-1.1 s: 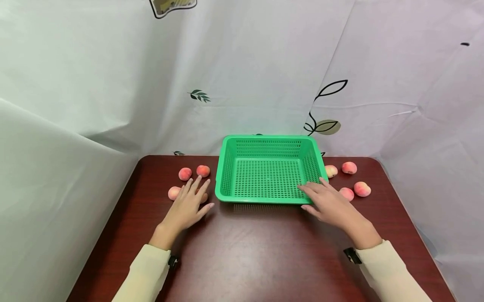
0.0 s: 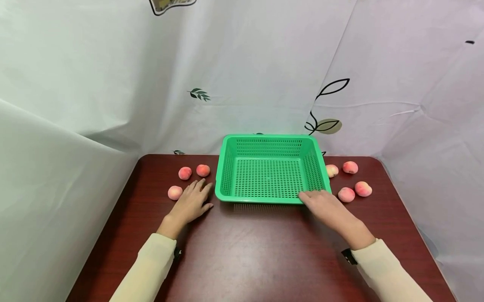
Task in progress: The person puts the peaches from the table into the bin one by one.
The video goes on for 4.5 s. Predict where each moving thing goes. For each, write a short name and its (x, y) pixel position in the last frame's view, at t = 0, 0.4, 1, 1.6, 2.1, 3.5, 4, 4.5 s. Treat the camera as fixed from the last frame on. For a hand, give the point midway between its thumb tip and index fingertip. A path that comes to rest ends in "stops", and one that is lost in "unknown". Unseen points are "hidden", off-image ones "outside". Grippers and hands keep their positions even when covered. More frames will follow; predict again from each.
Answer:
left hand: (207, 195) (205, 197) (204, 199) (203, 196) (203, 187) (219, 159) (230, 155) (241, 153)

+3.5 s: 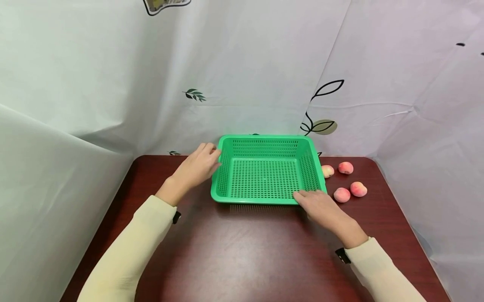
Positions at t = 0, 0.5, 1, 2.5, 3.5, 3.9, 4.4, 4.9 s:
left hand: (215, 160) (225, 156) (237, 154) (251, 154) (250, 163) (248, 160) (246, 163) (247, 163)

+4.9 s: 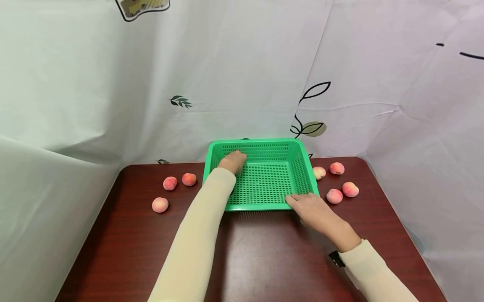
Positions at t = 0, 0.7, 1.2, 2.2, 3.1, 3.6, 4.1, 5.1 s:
left hand: (238, 169) (241, 165) (244, 160) (232, 164) (206, 183) (189, 193) (172, 197) (170, 205)

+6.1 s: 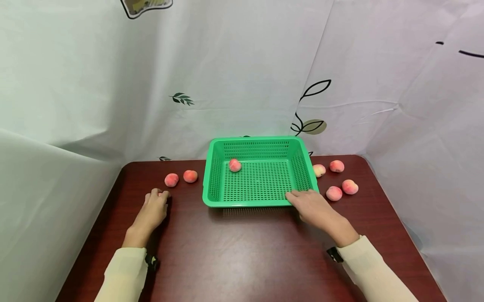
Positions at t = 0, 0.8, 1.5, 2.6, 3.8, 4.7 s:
left hand: (161, 202) (157, 196) (169, 179) (196, 159) (223, 145) (242, 143)

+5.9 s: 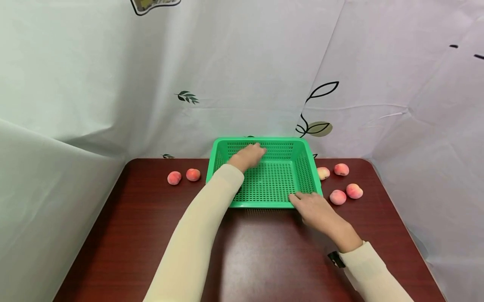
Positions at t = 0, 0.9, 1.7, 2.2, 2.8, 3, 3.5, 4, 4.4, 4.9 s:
left hand: (260, 155) (256, 167) (256, 172) (257, 173) (259, 172) (260, 172) (263, 168) (265, 159) (254, 156) (241, 154)

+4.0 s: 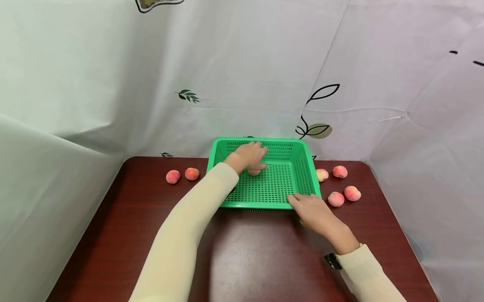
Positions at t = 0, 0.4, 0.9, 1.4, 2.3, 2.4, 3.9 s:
left hand: (264, 160) (254, 156) (241, 154) (214, 154) (198, 164) (199, 165) (196, 176)

